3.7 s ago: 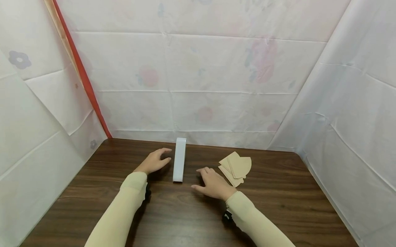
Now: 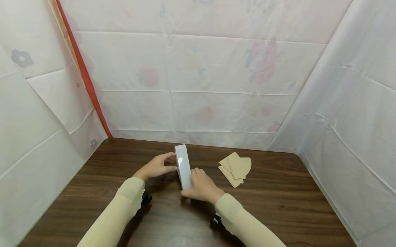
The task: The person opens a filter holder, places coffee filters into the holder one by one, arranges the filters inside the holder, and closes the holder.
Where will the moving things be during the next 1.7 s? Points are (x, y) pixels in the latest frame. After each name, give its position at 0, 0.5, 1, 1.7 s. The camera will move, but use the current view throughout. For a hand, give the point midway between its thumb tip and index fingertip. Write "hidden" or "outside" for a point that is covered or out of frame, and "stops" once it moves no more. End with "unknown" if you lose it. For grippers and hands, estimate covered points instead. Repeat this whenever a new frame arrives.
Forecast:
white plastic filter holder with hinged lid: (184, 168) (186, 173) (191, 177) (194, 182)
left hand: (172, 162) (174, 170) (176, 176) (181, 181)
right hand: (180, 185) (186, 188) (192, 191) (198, 194)

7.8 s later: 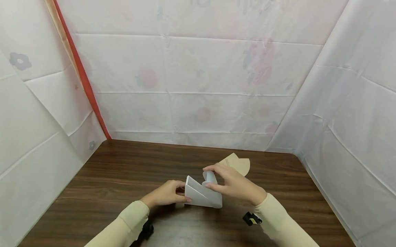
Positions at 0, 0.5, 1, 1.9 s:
right hand: (199, 179) (214, 179) (227, 182) (238, 187)

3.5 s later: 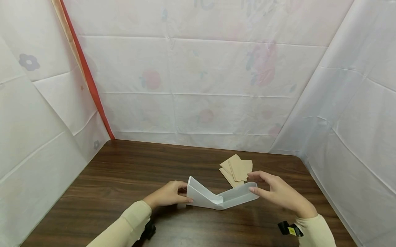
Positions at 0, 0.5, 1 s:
right hand: (244, 183) (248, 174) (247, 172)

